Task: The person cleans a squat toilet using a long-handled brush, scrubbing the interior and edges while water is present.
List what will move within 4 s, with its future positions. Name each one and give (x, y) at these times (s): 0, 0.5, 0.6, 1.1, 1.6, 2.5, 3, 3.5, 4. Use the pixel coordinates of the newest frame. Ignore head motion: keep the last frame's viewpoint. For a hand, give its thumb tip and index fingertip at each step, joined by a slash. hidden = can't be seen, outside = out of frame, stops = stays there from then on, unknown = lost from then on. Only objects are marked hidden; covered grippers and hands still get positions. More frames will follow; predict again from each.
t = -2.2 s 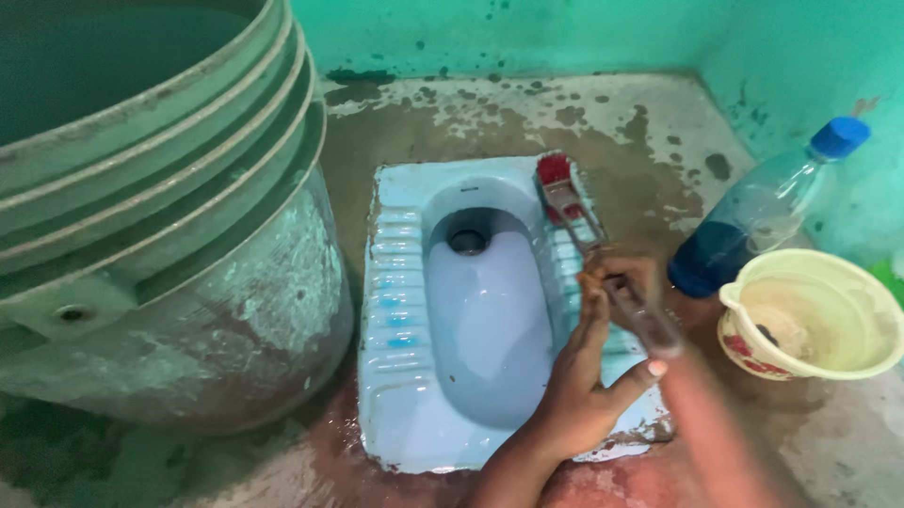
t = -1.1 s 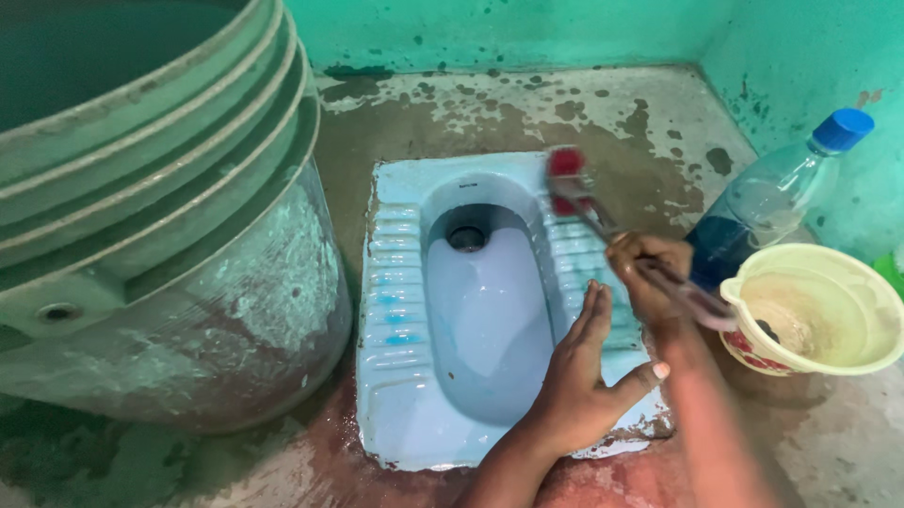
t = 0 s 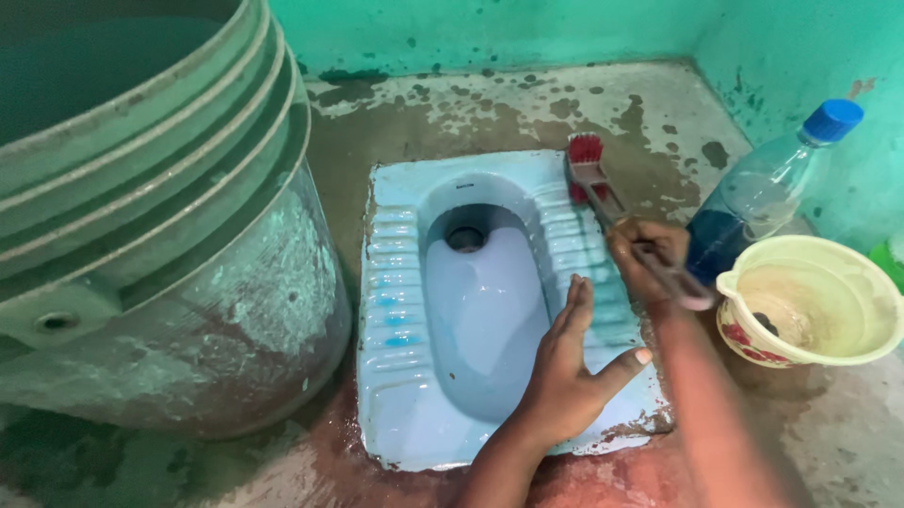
long-handled toilet brush with red bristles: (624, 226) (596, 234) (567, 251) (582, 263) (591, 303) (515, 275) (507, 279) (517, 316) (523, 321)
left hand: (645, 360)/(583, 281) (627, 340)/(570, 283) (596, 316)/(596, 289) (638, 360)/(624, 323) (551, 316)/(548, 330) (513, 294)/(513, 283) (446, 277)/(446, 265) (433, 268)/(433, 257) (431, 268)/(431, 258)
right hand: (608, 239)/(618, 249) (585, 254)/(594, 264) (560, 284)/(573, 290) (615, 294)/(600, 276) (601, 328)/(598, 333) (531, 307)/(528, 271) (499, 316)/(507, 273) (503, 355)/(528, 323) (516, 343)/(519, 317)

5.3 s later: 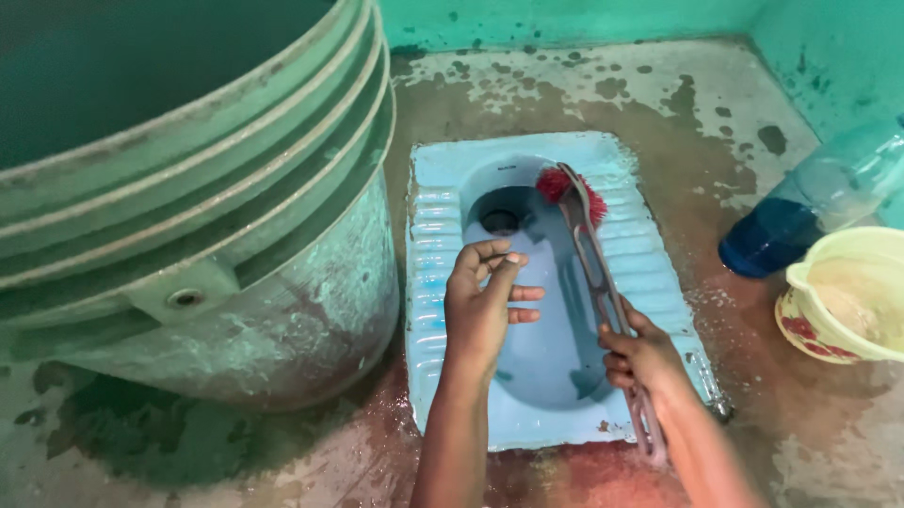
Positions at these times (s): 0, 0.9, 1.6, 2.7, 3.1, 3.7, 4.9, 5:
long-handled toilet brush with red bristles: (607, 299) (567, 281) (542, 284) (531, 278) (535, 273) (545, 278) (409, 162) (398, 156)
large grey-green water bucket: (198, 200) (198, 200) (198, 200) (198, 200) (162, 191) (160, 199) (172, 192) (183, 189)
left hand: (515, 256)/(508, 246) (443, 246)/(444, 237) (452, 246)/(453, 237) (425, 303)/(388, 318) (342, 285)/(218, 321) (197, 380)/(69, 385) (185, 342)/(85, 350) (190, 315)/(80, 331)
right hand: (599, 327)/(602, 291) (578, 320)/(576, 284) (546, 326)/(547, 278) (561, 314)/(524, 263) (557, 313)/(534, 260) (546, 320)/(556, 269) (371, 253)/(415, 124) (363, 237)/(400, 116)

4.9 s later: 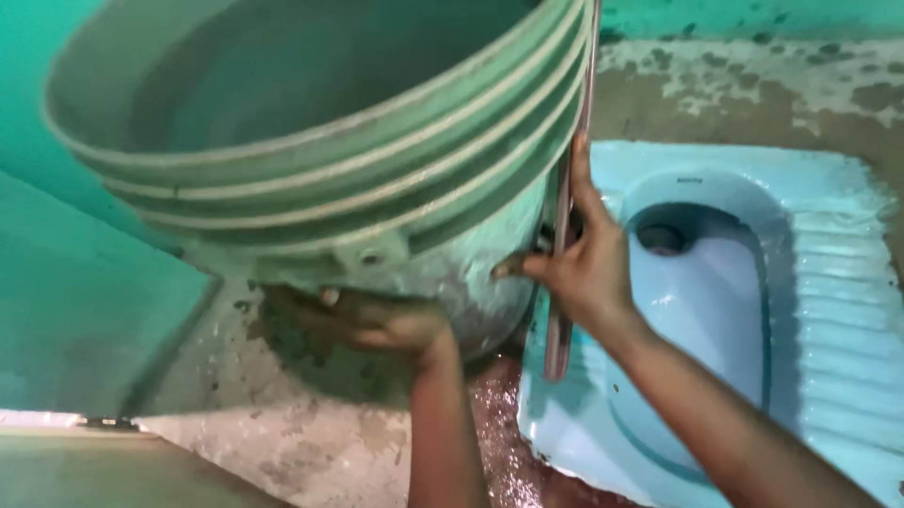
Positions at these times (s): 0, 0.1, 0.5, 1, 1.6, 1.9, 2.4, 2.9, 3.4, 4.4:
long-handled toilet brush with red bristles: (568, 176) (558, 167) (621, 289) (720, 464) (769, 488) (660, 436) (668, 440) outside outside (866, 497)
large grey-green water bucket: (353, 169) (361, 169) (341, 162) (310, 149) (334, 165) stops
left hand: (333, 304)/(269, 288) (342, 282)/(268, 273) (282, 266)/(236, 236) (364, 306)/(296, 330) (488, 362)/(486, 376) (603, 406)/(591, 386) outside/(699, 442) outside/(832, 495) (822, 505)/(847, 494) (738, 400)/(737, 398)
right hand: (506, 260)/(585, 137) (501, 242)/(571, 125) (599, 335)/(630, 268) outside/(752, 464) outside/(778, 475) (717, 504)/(683, 428) outside/(709, 479) outside/(840, 504) outside outside

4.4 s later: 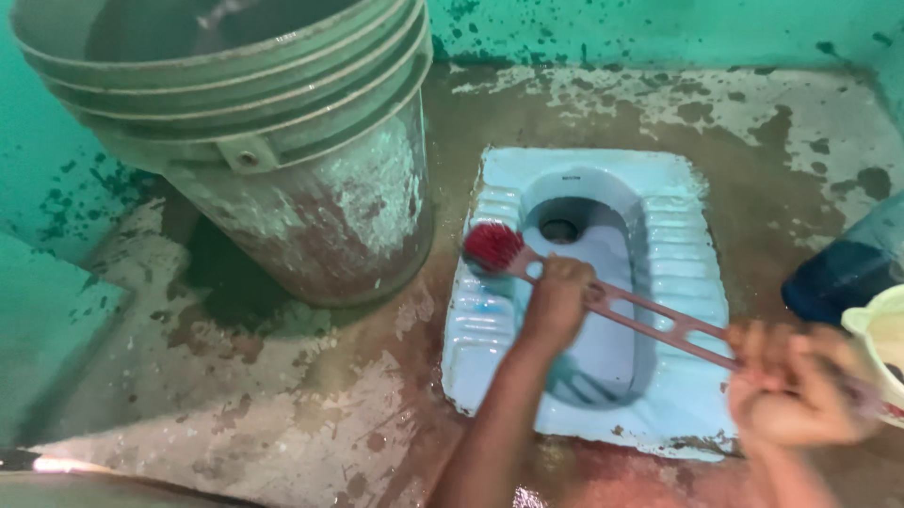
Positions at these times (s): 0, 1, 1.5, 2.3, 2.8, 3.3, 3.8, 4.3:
long-handled toilet brush with red bristles: (657, 322) (650, 304) (679, 319) (685, 332) (668, 337) (712, 352) (718, 358) (750, 384)
left hand: (588, 288)/(586, 286) (600, 279)/(593, 271) (630, 314)/(616, 297) (626, 324)/(617, 315) (612, 327)/(598, 322) (663, 349)/(657, 337) (688, 364)/(661, 353) (708, 390)/(696, 368)
right hand: (809, 349)/(808, 342) (795, 317)/(789, 349) (870, 324)/(853, 353) (883, 327)/(863, 358) (869, 327)/(853, 354) (899, 323)/(883, 339) (903, 328)/(888, 343) (893, 327)/(877, 343)

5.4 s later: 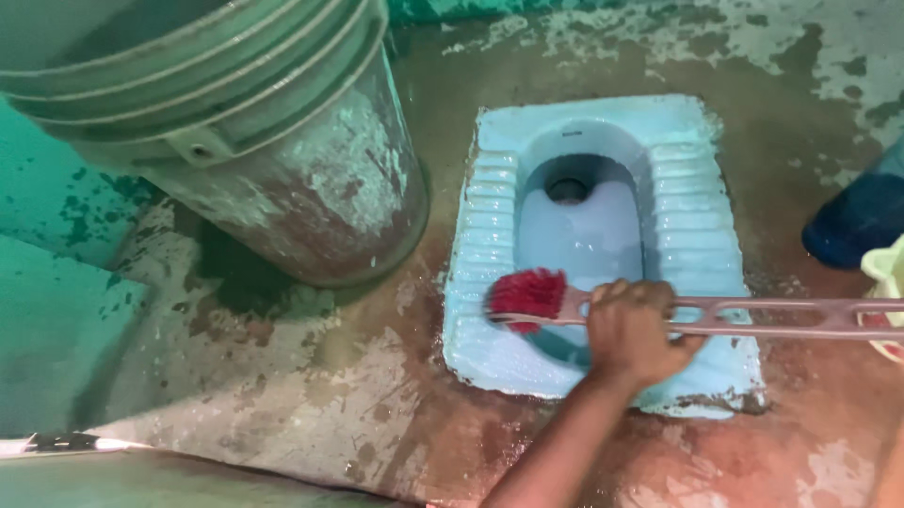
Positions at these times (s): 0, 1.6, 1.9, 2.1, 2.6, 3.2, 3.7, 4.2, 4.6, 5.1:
long-handled toilet brush with red bristles: (720, 316) (700, 285) (683, 280) (595, 283) (602, 271) (562, 256) (579, 256) (588, 251) (649, 247) (676, 247)
left hand: (712, 326)/(669, 314) (677, 289)/(631, 286) (641, 277)/(615, 268) (565, 263)/(541, 259) (581, 261)/(554, 257) (545, 244)/(519, 241) (568, 240)/(541, 236) (564, 235)/(540, 231) (605, 241)/(583, 232) (625, 254)/(607, 239)
right hand: (805, 292)/(794, 310) (856, 292)/(844, 306) (883, 293)/(870, 307) (773, 294)/(768, 301) (757, 283)/(752, 297) (706, 279)/(702, 295) (718, 277)/(712, 284) (711, 271)/(712, 285) (812, 257)/(810, 277) (785, 251)/(774, 278)

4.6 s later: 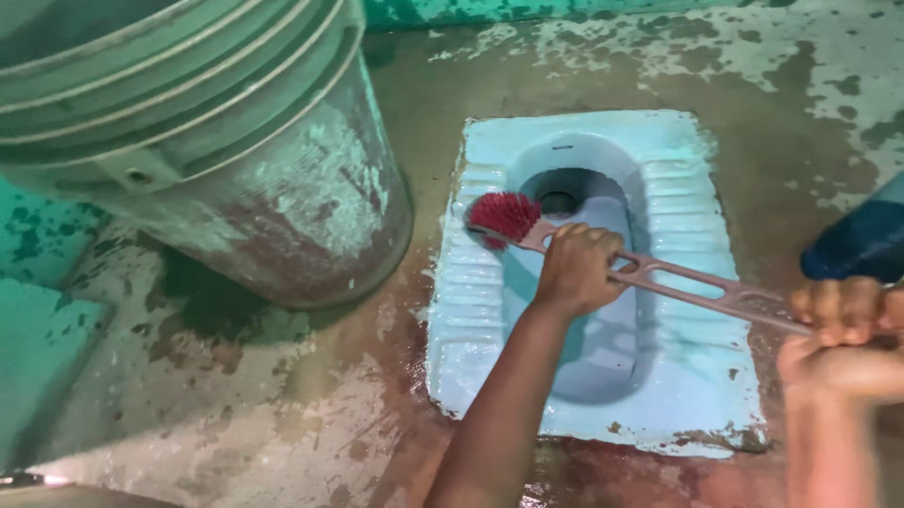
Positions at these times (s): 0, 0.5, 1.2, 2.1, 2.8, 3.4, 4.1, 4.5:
long-handled toilet brush with red bristles: (681, 282) (712, 285) (705, 264) (597, 265) (628, 260) (606, 253) (622, 256) (589, 250)
left hand: (630, 271)/(605, 261) (651, 286)/(631, 268) (673, 247)/(680, 233) (585, 242)/(563, 229) (605, 235)/(586, 222) (599, 225)/(575, 214) (601, 236)/(577, 216) (579, 226)/(558, 205)
right hand: (877, 305)/(874, 328) (849, 301)/(834, 331) outside/(856, 340) (792, 286)/(750, 335) (788, 283)/(751, 334) (788, 286)/(749, 336) (803, 280)/(772, 333) (729, 273)/(710, 329)

